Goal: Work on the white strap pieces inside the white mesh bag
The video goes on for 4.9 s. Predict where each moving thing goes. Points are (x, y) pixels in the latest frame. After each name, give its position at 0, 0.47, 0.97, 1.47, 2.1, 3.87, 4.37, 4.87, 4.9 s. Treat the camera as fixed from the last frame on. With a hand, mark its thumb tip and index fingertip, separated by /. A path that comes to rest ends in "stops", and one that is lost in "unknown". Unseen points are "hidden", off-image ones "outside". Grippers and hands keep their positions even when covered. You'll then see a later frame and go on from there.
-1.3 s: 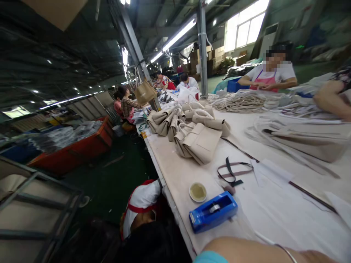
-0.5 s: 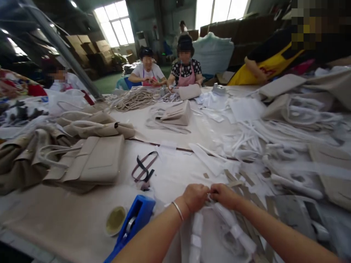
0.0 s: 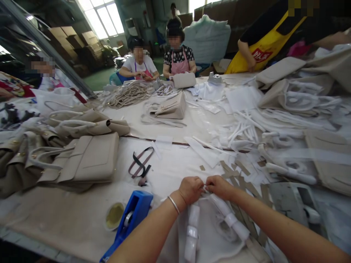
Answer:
left hand: (204, 190)/(200, 188) (203, 191)/(202, 190) (203, 195)/(207, 191) (203, 196)/(202, 192) stops

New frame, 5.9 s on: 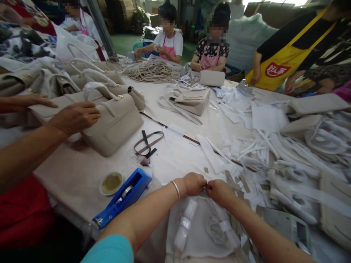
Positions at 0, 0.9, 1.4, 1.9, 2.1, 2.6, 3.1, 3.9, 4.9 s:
right hand: (209, 188)/(208, 191) (207, 188)/(209, 190) (211, 189)/(209, 189) (209, 188)/(208, 192) (209, 188)/(209, 190) (210, 189)/(208, 191) (213, 184)/(208, 184) (213, 190)/(207, 189) (209, 193)/(208, 192)

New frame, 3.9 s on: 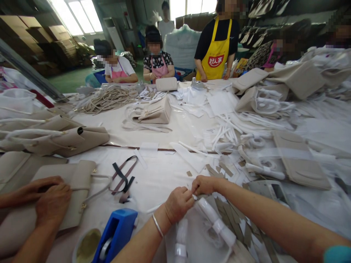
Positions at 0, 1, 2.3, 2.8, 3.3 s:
left hand: (192, 200)/(189, 202) (188, 202)/(188, 199) (196, 196)/(193, 193) unknown
right hand: (197, 194)/(192, 195) (195, 199)/(194, 198) (306, 228)/(313, 244) (333, 253)/(331, 259) outside

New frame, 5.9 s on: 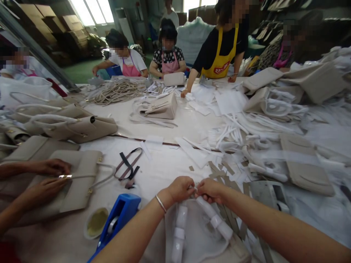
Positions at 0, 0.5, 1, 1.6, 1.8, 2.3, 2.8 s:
white foam-wrapped strap handle: (202, 202) (202, 199) (202, 194) (188, 187) (186, 187) (186, 184) (189, 184)
left hand: (193, 190)/(193, 189) (191, 187)/(194, 188) (190, 186)/(194, 186) (175, 187)/(176, 184) (171, 195)/(170, 192) (177, 187)/(177, 192) (175, 194)/(176, 194)
right hand: (198, 195)/(197, 192) (196, 193)/(196, 191) (198, 187)/(197, 184) (197, 189)/(201, 193) (197, 189)/(201, 193) (197, 189)/(200, 193) (197, 188)/(198, 189)

